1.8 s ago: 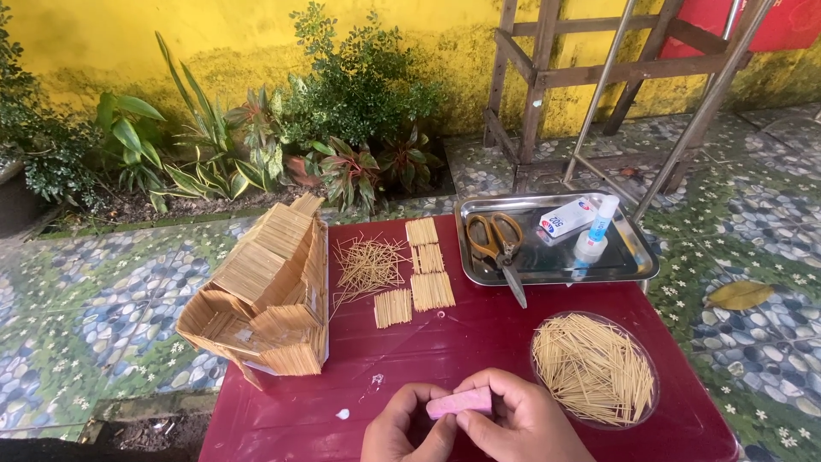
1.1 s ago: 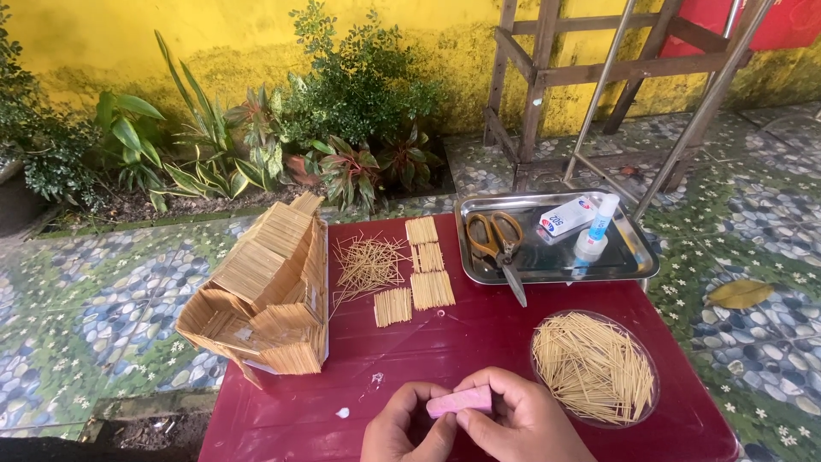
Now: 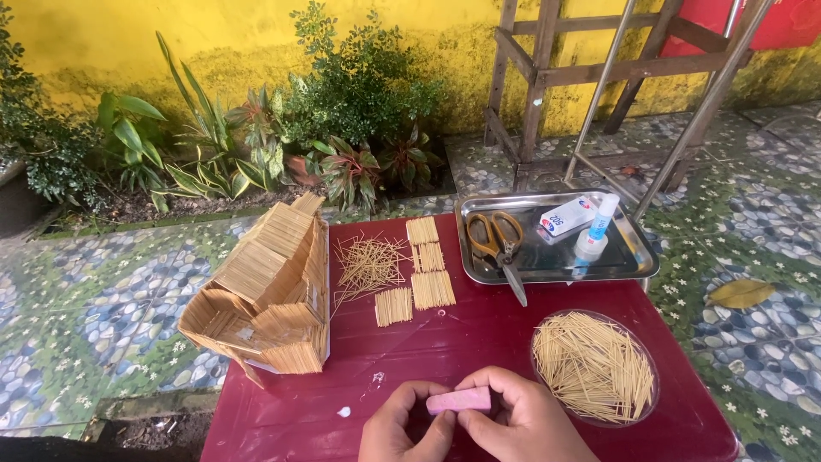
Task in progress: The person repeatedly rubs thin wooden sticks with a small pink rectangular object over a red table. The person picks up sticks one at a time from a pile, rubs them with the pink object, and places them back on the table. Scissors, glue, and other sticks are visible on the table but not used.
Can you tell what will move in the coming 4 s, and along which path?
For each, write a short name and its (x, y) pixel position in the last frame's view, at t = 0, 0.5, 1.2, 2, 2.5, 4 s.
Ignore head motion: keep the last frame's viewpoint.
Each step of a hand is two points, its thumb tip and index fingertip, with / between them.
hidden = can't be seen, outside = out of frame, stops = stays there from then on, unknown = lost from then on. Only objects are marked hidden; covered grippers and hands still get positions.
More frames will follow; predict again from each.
small pink sanding block: (458, 400) (457, 395) (456, 387) (461, 386) (455, 382) (456, 389)
left hand: (446, 414)/(447, 397) (295, 375)/(383, 286) (363, 383)/(379, 353) (452, 406)/(444, 388) (444, 393)/(446, 390) (447, 398)/(447, 381)
right hand: (467, 413)/(454, 397) (531, 309)/(450, 273) (586, 334)/(523, 309) (481, 400)/(471, 364) (470, 391)/(458, 379) (466, 401)/(454, 387)

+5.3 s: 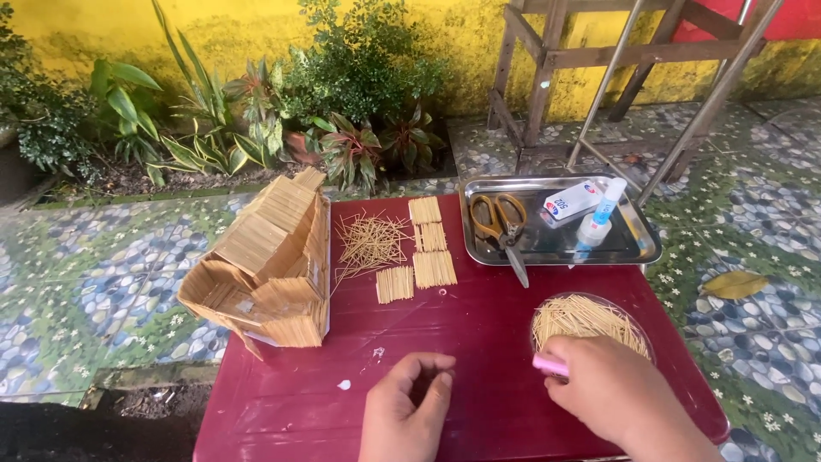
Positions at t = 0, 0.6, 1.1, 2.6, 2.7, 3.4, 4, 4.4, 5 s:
small pink sanding block: (553, 366) (600, 360) (628, 350) (631, 348) (623, 342) (639, 348) (532, 369) (568, 335) (627, 324)
clear round bowl of toothpicks: (591, 344) (609, 328) (620, 319) (644, 323) (637, 316) (658, 321) (630, 317) stops
left hand: (447, 378)/(456, 368) (436, 374)/(383, 325) (474, 372)/(422, 314) (533, 460)/(511, 388) (546, 461)/(538, 416) (542, 427)/(535, 393) (446, 367)/(458, 365) (429, 406)/(431, 376) (421, 383)/(426, 370)
right hand: (553, 384)/(565, 389) (619, 386)/(616, 384) (642, 374)/(636, 370) (640, 372)/(640, 376) (638, 369)/(637, 372) (645, 371)/(646, 374) (537, 383)/(522, 373) (573, 355)/(563, 351) (616, 329)/(636, 356)

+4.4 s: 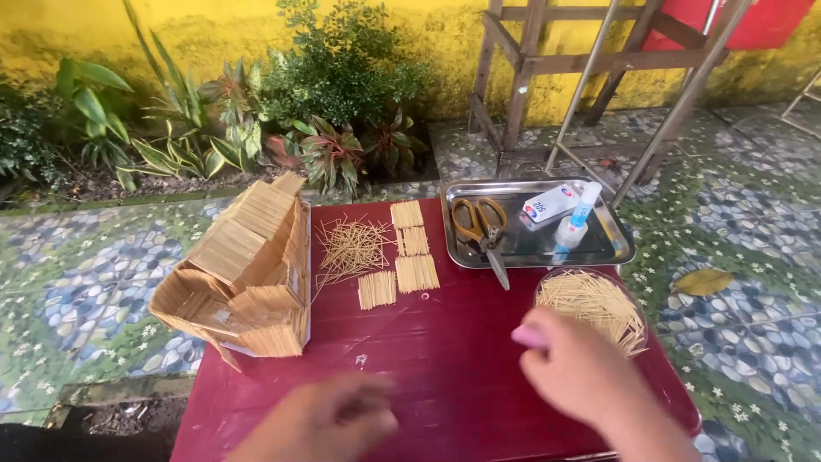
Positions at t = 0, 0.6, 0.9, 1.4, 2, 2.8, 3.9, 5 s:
small pink sanding block: (531, 338) (588, 325) (559, 328) (556, 331) (573, 321) (585, 323) (583, 313) (542, 338)
left hand: (395, 414)/(399, 384) (388, 392)/(394, 378) (390, 392)/(397, 377) (390, 392)/(396, 377) (390, 393)/(395, 381) (389, 394)/(394, 379) (392, 391)/(400, 376) (402, 374)/(407, 368)
right hand: (536, 357)/(527, 353) (577, 330)/(596, 356) (558, 330)/(535, 307) (560, 330)/(534, 305) (566, 321)/(563, 325) (580, 334)/(598, 356) (553, 315)/(558, 330) (546, 349)/(554, 358)

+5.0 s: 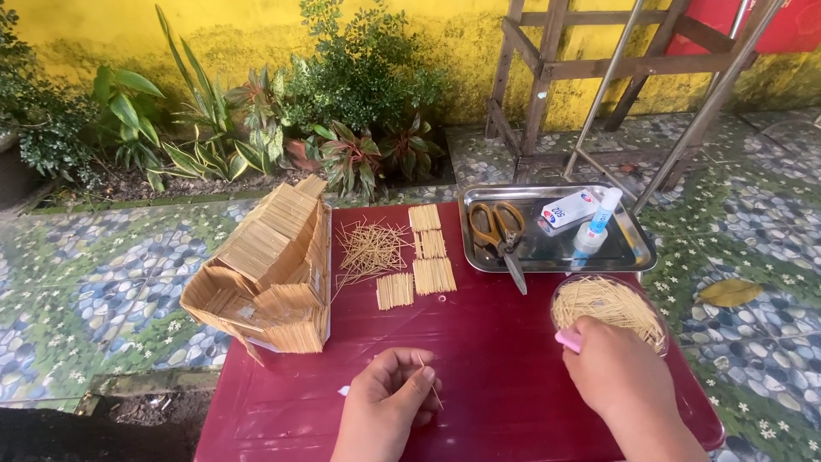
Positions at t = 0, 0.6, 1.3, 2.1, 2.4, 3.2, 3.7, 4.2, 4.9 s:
small pink sanding block: (570, 340) (545, 376) (550, 384) (520, 366) (485, 373) (467, 392) (468, 389) (469, 381) (468, 389)
clear round bowl of toothpicks: (609, 321) (542, 328) (524, 333) stops
single wooden toothpick: (431, 382) (425, 385) (425, 385) (423, 375) (438, 377) (448, 386) stops
left hand: (428, 370)/(433, 364) (422, 369)/(430, 361) (423, 371)/(433, 363) (425, 373)/(435, 358) (441, 386)/(444, 373) (454, 387)/(453, 393) (450, 390)/(451, 396) stops
right hand: (573, 351)/(581, 361) (552, 384)/(564, 394) (548, 383)/(545, 393) (510, 352)/(489, 375) (474, 357)/(468, 384) (447, 391)/(471, 416) (445, 394)/(461, 412) (449, 380)/(461, 404) (446, 389)/(460, 410)

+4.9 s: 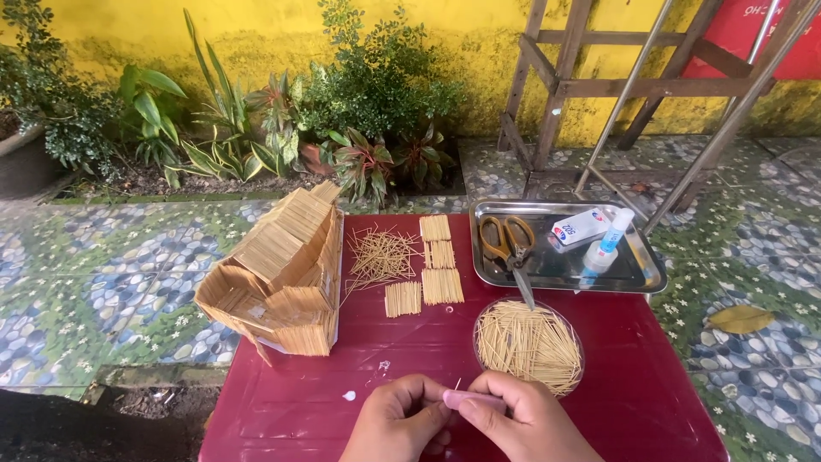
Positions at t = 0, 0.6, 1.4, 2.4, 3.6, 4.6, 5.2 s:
small pink sanding block: (473, 402) (472, 403) (488, 375) (481, 386) stops
left hand: (451, 401)/(457, 409) (452, 402)/(458, 407) (434, 402)/(443, 391) (444, 390)/(439, 396) (460, 410)/(469, 408) (457, 407)/(462, 414) (457, 407)/(460, 415)
right hand: (452, 401)/(464, 422) (450, 401)/(468, 426) (471, 371)/(482, 402) (467, 385)/(459, 398) (462, 384)/(456, 401) (463, 384)/(457, 407) (463, 383)/(462, 407)

